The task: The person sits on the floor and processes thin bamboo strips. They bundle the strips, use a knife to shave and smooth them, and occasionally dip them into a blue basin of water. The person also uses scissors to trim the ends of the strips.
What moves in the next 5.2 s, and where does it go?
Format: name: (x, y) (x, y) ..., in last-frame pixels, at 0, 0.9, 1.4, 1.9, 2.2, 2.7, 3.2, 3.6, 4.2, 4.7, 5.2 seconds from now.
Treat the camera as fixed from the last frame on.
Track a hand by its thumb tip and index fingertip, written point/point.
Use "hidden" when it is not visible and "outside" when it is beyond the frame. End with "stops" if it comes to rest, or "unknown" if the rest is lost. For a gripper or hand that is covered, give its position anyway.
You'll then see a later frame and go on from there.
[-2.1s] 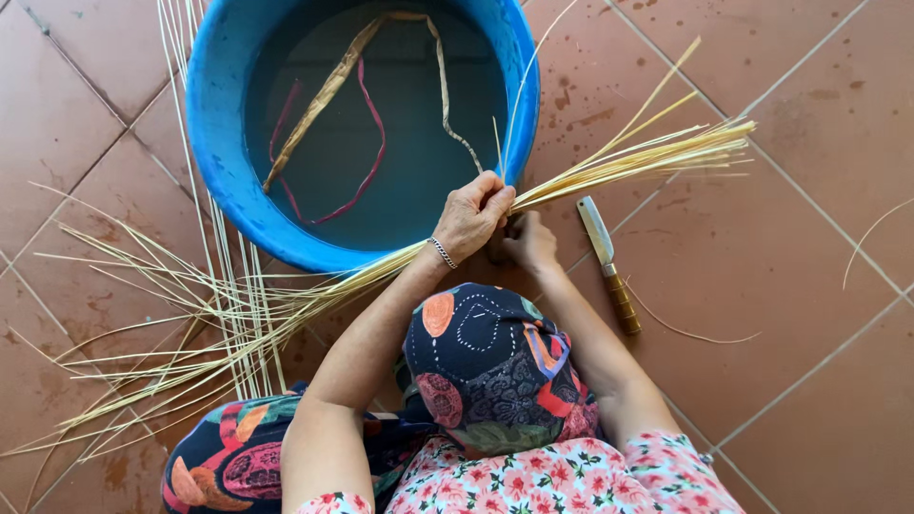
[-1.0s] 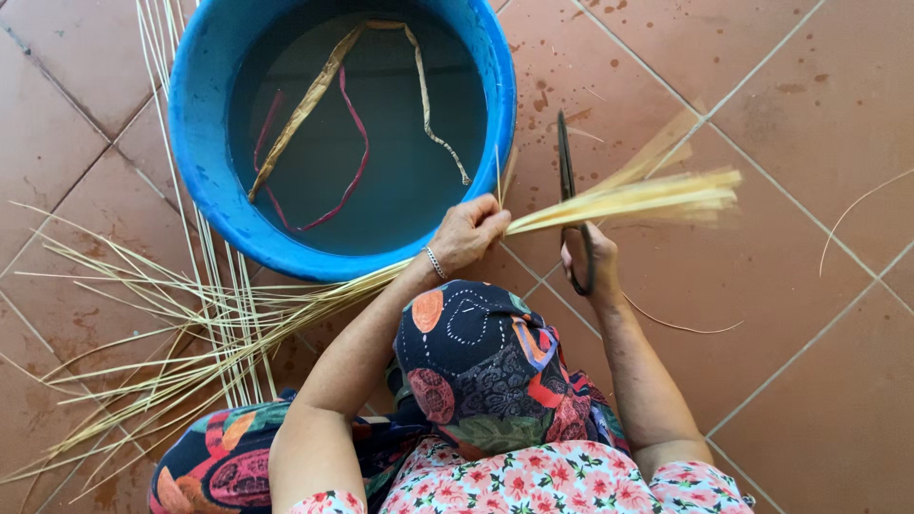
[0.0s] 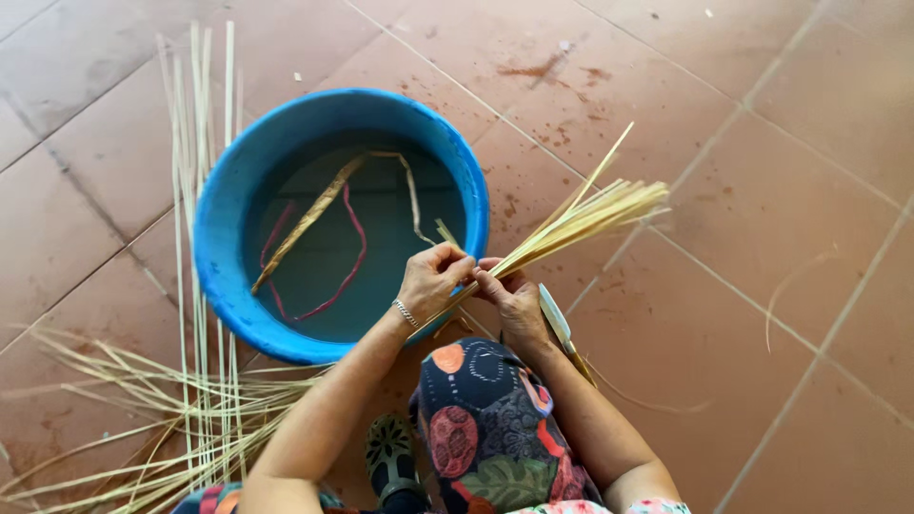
bundle of thin yellow bamboo strips: (428, 321) (416, 308) (439, 300) (449, 291) (450, 289) (446, 282) (434, 296) (426, 296) (423, 293) (427, 293) (422, 299)
left hand: (471, 259)/(472, 264) (429, 247)/(432, 214) (449, 266)/(445, 259) (480, 243)/(473, 236) (472, 232)/(473, 229) (480, 252)/(482, 253) (456, 296)/(444, 293) (418, 245)/(416, 246) (440, 263)/(442, 268) (446, 294)/(440, 287) (444, 252)/(437, 261)
right hand: (484, 277)/(482, 266) (462, 240)/(466, 226) (472, 247)/(483, 234) (483, 242)/(494, 234) (485, 236)/(496, 225) (475, 239)/(483, 232) (464, 248)/(468, 236) (451, 262)/(454, 244) (450, 261)/(450, 239) (454, 267)/(455, 238) (458, 272)/(458, 250)

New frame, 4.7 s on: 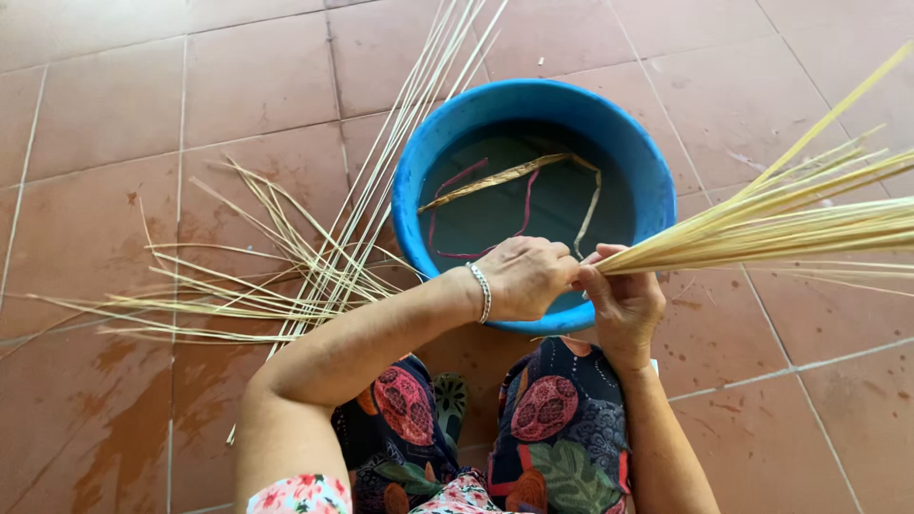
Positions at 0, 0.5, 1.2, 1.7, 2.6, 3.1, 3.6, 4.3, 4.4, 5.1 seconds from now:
bundle of thin yellow bamboo strips: (550, 280) (547, 281) (537, 267) (543, 243) (586, 143) (585, 98) (576, 106) (799, 174) (740, 88) (621, 112)
bunch of pale straight bamboo strips: (371, 193) (371, 193) (371, 193) (371, 193) (371, 193) (279, 221) (322, 240) (357, 246) (356, 247) (285, 275)
left hand: (568, 290)/(564, 282) (593, 254)/(577, 259) (564, 314)/(576, 226) (429, 217)/(432, 211) (342, 237)/(329, 222) (345, 266)/(303, 238) (339, 277)/(328, 269) (345, 298)/(342, 294) (345, 299)/(342, 295) (284, 277)/(281, 287)
right hand: (587, 272)/(603, 249) (591, 278)/(602, 260) (641, 258)/(647, 255) (772, 280)/(772, 282) (711, 241)/(695, 238) (723, 241)/(689, 251) (691, 259)/(721, 240) (756, 186)/(752, 203) (717, 206)/(719, 212) (667, 249)/(670, 232)

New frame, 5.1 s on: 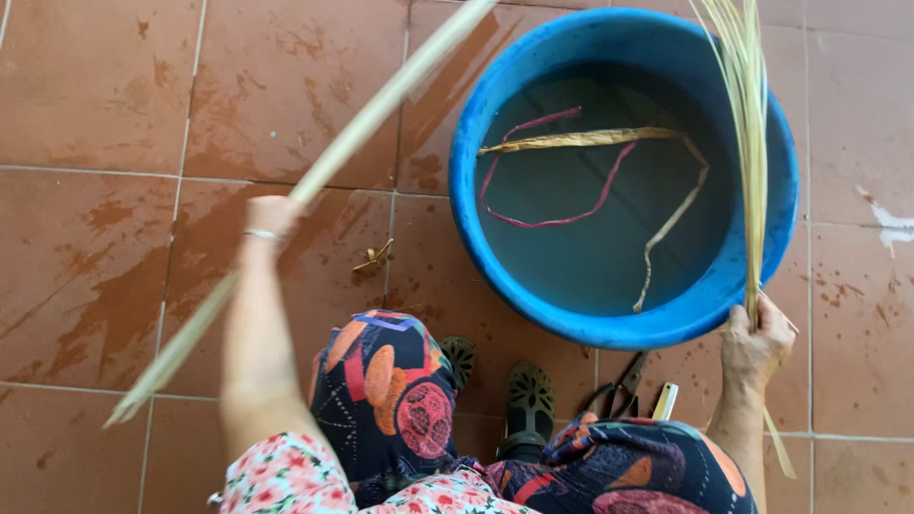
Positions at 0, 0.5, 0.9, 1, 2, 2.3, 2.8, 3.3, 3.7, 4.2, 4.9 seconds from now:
bundle of thin yellow bamboo strips: (751, 128) (747, 129) (749, 140) (790, 228) stops
broad knife with wooden handle: (663, 407) (663, 407) (663, 407) (663, 407) (663, 407) (692, 353) (624, 455) outside outside (693, 471) (673, 465)
bunch of pale straight bamboo strips: (307, 193) (87, 131) outside outside (408, 122) (353, 117) stops
single long bamboo strip: hidden hidden hidden hidden hidden hidden hidden hidden (315, 209) (378, 282) (404, 287)
left hand: (307, 202)/(302, 211) (73, 92)/(104, 134) outside outside (479, 141)/(483, 152) (494, 163)/(495, 165) (513, 154)/(507, 150) (588, 165)/(599, 135) (613, 240)/(610, 237) (622, 367)/(615, 358) (629, 382)/(619, 375)
right hand: (738, 312)/(751, 296) (721, 302)/(736, 294) (703, 300)/(717, 294) (670, 299)/(676, 288) (633, 369)/(637, 367) (645, 342)/(662, 340) (608, 463)/(627, 467) outside outside/(762, 506) (733, 462)/(672, 382) (694, 446)/(641, 373)

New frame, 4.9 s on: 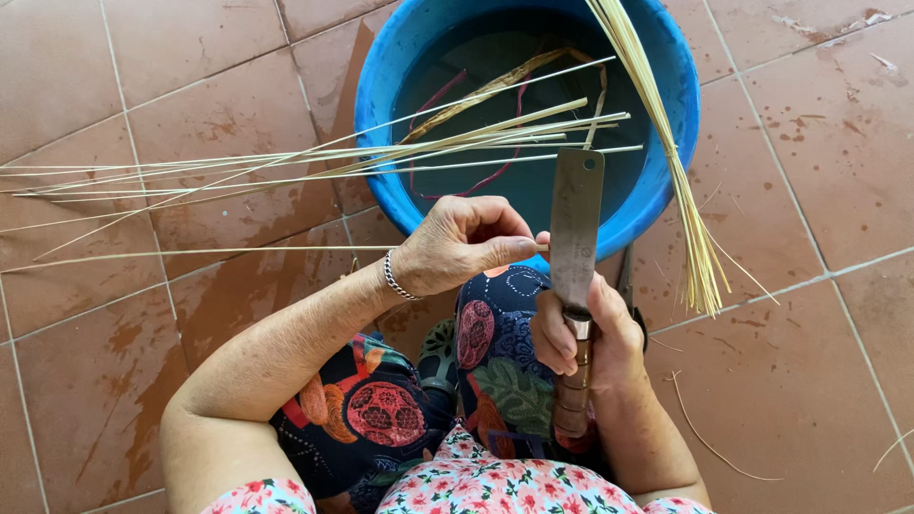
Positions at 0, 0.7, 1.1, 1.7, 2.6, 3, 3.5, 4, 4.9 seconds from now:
broad knife with wooden handle: (574, 300) (570, 303) (564, 302) (559, 298) (579, 289) (560, 292) (596, 284) (553, 287) (610, 278)
single long bamboo strip: (271, 248) (272, 249) (273, 255) (275, 256) (288, 252) (294, 273) (330, 274) (387, 267) (518, 243)
left hand: (528, 249)/(528, 250) (533, 255)/(528, 260) (535, 259)/(525, 262) (533, 259)/(516, 260) (508, 253)/(499, 255) (522, 261)/(508, 266) (500, 253)/(480, 258) (535, 250)/(518, 258) (503, 243)/(494, 252)
right hand: (605, 277)/(543, 238) (599, 287)/(539, 247) (594, 291)/(541, 247) (590, 275)/(535, 246) (628, 263)/(535, 235) (608, 261)/(532, 249) (643, 255)/(564, 230) (588, 263)/(522, 248) (650, 239)/(574, 222)

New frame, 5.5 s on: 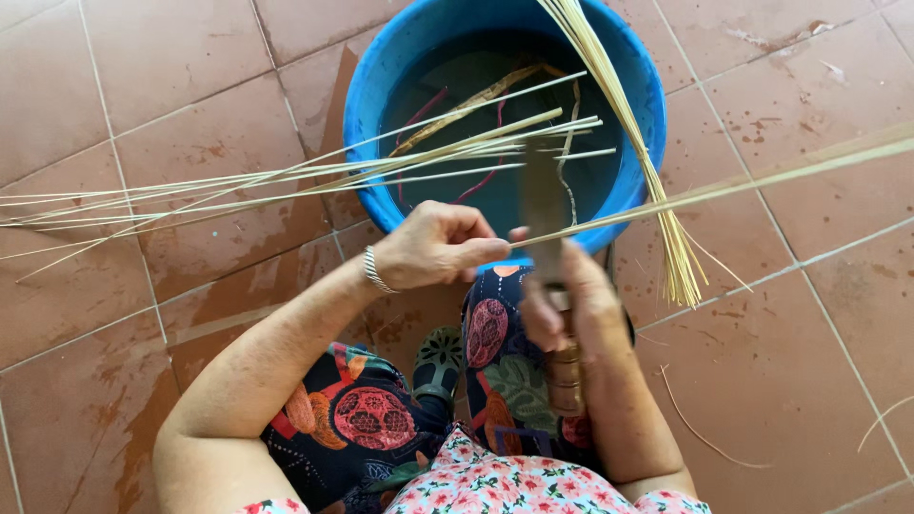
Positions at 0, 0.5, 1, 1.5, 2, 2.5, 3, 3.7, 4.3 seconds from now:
broad knife with wooden handle: (551, 278) (532, 287) (556, 283) (579, 279) (542, 281) (519, 289) (567, 267) stops
single long bamboo strip: (528, 241) (519, 241) (490, 240) (475, 236) (516, 235) (508, 241) (510, 214) (560, 203) (622, 209)
left hand: (500, 251)/(492, 258) (503, 244)/(488, 249) (472, 241)/(451, 252) (445, 238)/(421, 250) (490, 240)/(465, 249) (484, 242)/(465, 247) (437, 225)/(419, 227) (431, 214)/(411, 221) (434, 216)/(412, 220)
right hand: (585, 242)/(521, 234) (558, 257)/(503, 245) (585, 248)/(518, 230) (614, 243)/(547, 219) (575, 245)/(516, 234) (554, 247)/(494, 240) (596, 228)/(535, 207) (595, 219)/(538, 201) (589, 220)/(533, 205)

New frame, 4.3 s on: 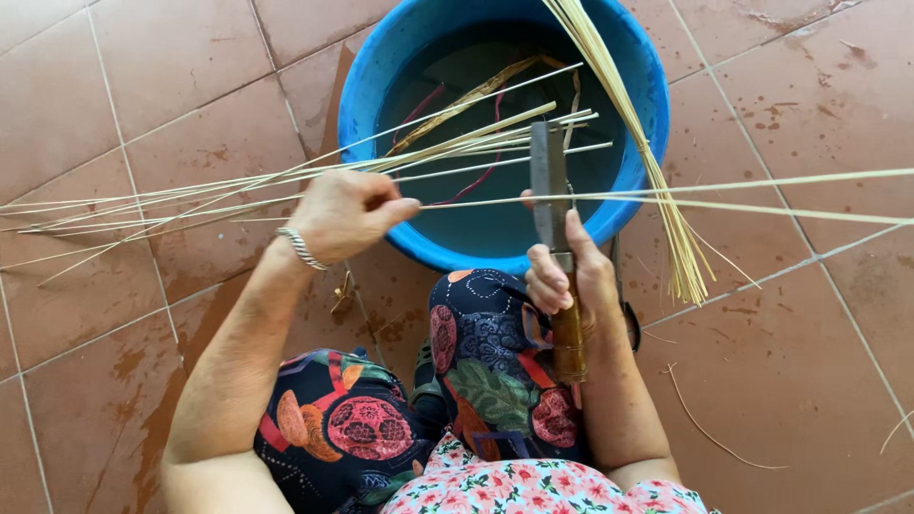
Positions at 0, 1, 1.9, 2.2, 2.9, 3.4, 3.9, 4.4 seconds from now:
broad knife with wooden handle: (558, 254) (519, 262) (465, 313) (490, 306) (641, 283) (622, 214) (573, 235) (486, 263)
single long bamboo strip: (614, 196) (692, 205) (720, 44) (242, 54) (471, 229) (420, 277) (434, 262) (437, 277)
left hand: (422, 209)/(401, 214) (473, 216)/(450, 216) (645, 64)/(632, 79) (432, 43)/(412, 46) (266, 301)/(269, 288) (235, 343)/(240, 327) (174, 376)/(169, 370) (390, 305)/(391, 279)
right hand: (580, 208)/(523, 194) (539, 219)/(483, 211) (424, 242)/(403, 260) (494, 263)/(444, 254) (666, 259)/(616, 234) (658, 183)/(592, 169) (585, 204)/(546, 212) (484, 237)/(457, 247)

